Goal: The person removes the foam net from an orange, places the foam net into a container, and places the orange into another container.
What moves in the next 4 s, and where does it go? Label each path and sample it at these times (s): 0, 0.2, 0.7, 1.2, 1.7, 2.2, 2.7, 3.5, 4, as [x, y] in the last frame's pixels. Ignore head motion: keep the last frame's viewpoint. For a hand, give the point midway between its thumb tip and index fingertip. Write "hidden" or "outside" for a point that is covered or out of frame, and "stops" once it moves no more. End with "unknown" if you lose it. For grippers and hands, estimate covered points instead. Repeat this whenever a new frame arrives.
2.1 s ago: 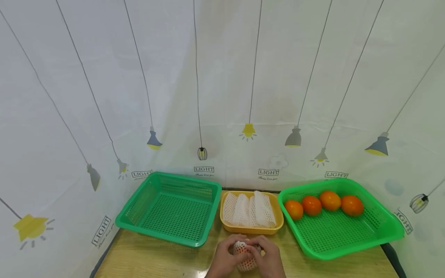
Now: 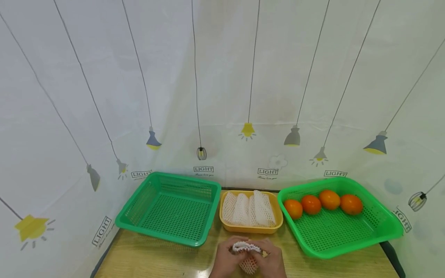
white foam net: [247, 255] [247, 255] [247, 255] [247, 252] [247, 252] [244, 249] [236, 230] [239, 205] [241, 206]
left hand: [249, 239] [250, 240] [250, 239] [247, 238] [246, 238] [242, 236] [237, 220] [233, 191] [242, 195]
right hand: [247, 239] [248, 239] [245, 238] [249, 246] stops

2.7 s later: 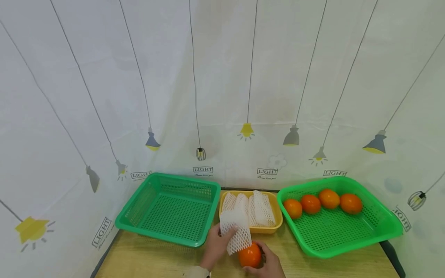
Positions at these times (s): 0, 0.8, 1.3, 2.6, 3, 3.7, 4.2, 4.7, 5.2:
orange: [250, 255] [250, 254] [249, 254] [253, 247] [277, 224] [307, 211] [311, 214] [309, 222] [304, 227]
white foam net: [236, 230] [239, 205] [240, 206] [239, 207] [235, 206] stops
left hand: [236, 220] [233, 191] [241, 195] [244, 197] [256, 207] [298, 241] [309, 249] stops
right hand: [247, 248] [246, 247] [247, 248] [251, 240] [274, 217] [300, 205] [305, 209] [305, 217] [299, 223]

